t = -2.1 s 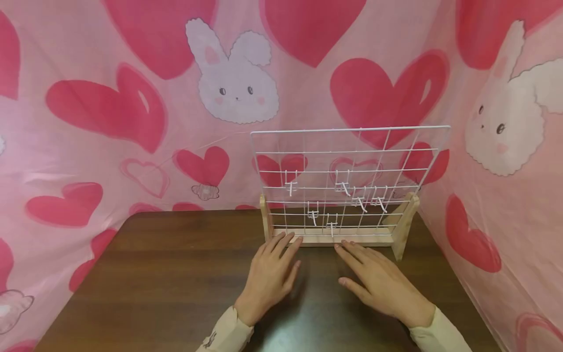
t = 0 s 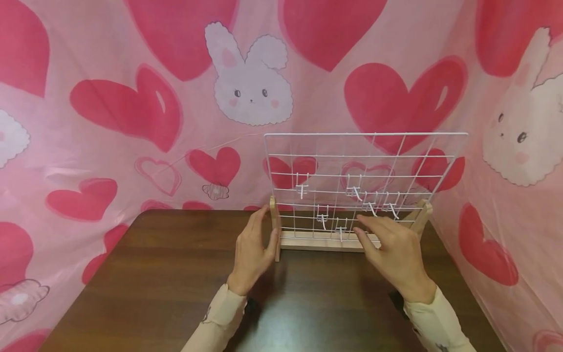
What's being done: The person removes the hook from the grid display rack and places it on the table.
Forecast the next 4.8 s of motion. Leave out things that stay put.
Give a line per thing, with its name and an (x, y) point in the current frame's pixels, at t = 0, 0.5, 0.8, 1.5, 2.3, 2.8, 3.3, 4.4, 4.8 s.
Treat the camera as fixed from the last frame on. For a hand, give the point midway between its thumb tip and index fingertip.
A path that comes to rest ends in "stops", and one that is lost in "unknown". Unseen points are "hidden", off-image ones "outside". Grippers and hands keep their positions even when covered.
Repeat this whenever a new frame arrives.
white wire hook: (355, 188) (355, 188) (355, 188) (355, 188) (354, 186) (355, 181) (341, 196) (310, 228) (305, 239)
left hand: (271, 219) (271, 211) (269, 207) (273, 200) stops
right hand: (359, 225) (365, 214) (363, 207) (355, 197) (359, 195) (360, 193) (347, 210) (316, 242) (315, 257)

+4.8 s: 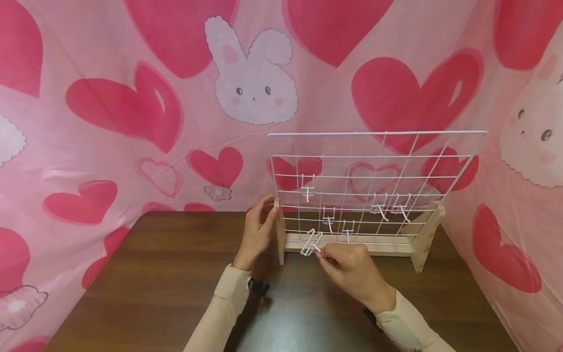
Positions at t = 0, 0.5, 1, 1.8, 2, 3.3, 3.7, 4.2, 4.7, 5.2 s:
white wire hook: (311, 243) (307, 260) (304, 273) (300, 287) stops
right hand: (322, 262) (320, 275) (318, 283) (311, 295) (312, 291) (315, 296) (310, 290) (304, 273) (304, 245) (309, 229)

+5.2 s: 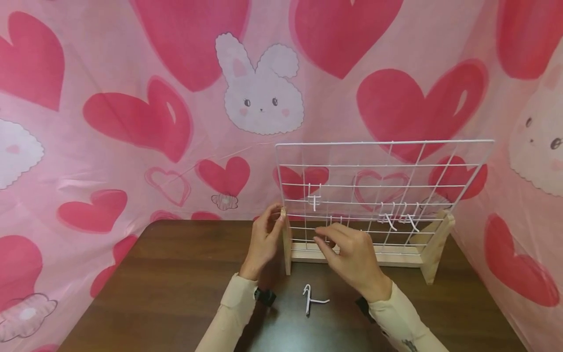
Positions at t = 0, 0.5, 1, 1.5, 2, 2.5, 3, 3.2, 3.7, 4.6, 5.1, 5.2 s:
white wire hook: (315, 197) (315, 197) (315, 197) (315, 197) (315, 196) (314, 193) (315, 190) (314, 192) (310, 203) (312, 237) (317, 247) (318, 250)
right hand: (316, 237) (320, 224) (318, 212) (312, 209) (313, 210) (312, 207) (316, 206) (315, 208) (317, 220) (318, 251) (323, 261) (324, 263)

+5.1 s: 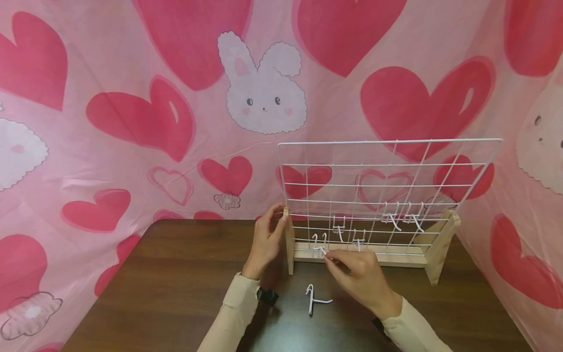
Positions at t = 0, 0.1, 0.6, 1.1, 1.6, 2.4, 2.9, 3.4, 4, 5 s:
white wire hook: (319, 247) (321, 250) (324, 259) (333, 270) (339, 283) (341, 291) (345, 291) (344, 293) (342, 299) (342, 300)
right hand: (326, 261) (327, 263) (332, 273) (341, 282) (347, 293) (348, 298) (355, 298) (362, 304) (362, 307) (350, 298)

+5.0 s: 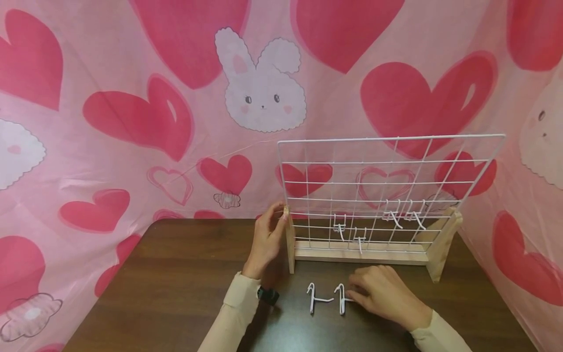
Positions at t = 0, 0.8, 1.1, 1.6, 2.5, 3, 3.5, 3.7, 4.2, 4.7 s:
white wire hook: (340, 227) (340, 227) (340, 227) (340, 227) (339, 226) (340, 226) (340, 226) (341, 223) (341, 224) (343, 240)
right hand: (352, 297) (342, 270) (343, 263) (343, 249) (340, 240) (338, 240) (341, 239) (342, 235) (343, 238) (348, 255)

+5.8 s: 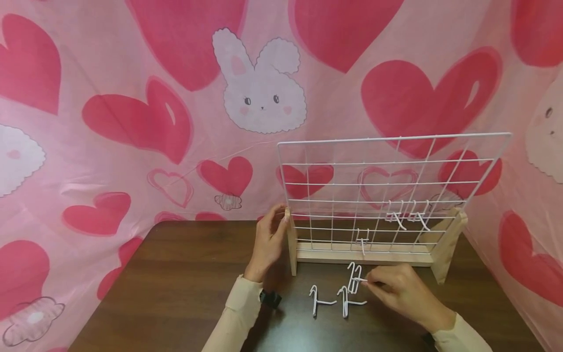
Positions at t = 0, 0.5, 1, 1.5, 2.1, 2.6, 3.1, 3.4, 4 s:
white wire hook: (355, 279) (365, 288) (372, 295) (377, 299) stops
right hand: (368, 290) (381, 295) (386, 299) (394, 305) (396, 309) (390, 310) (380, 281) (386, 267) (399, 245)

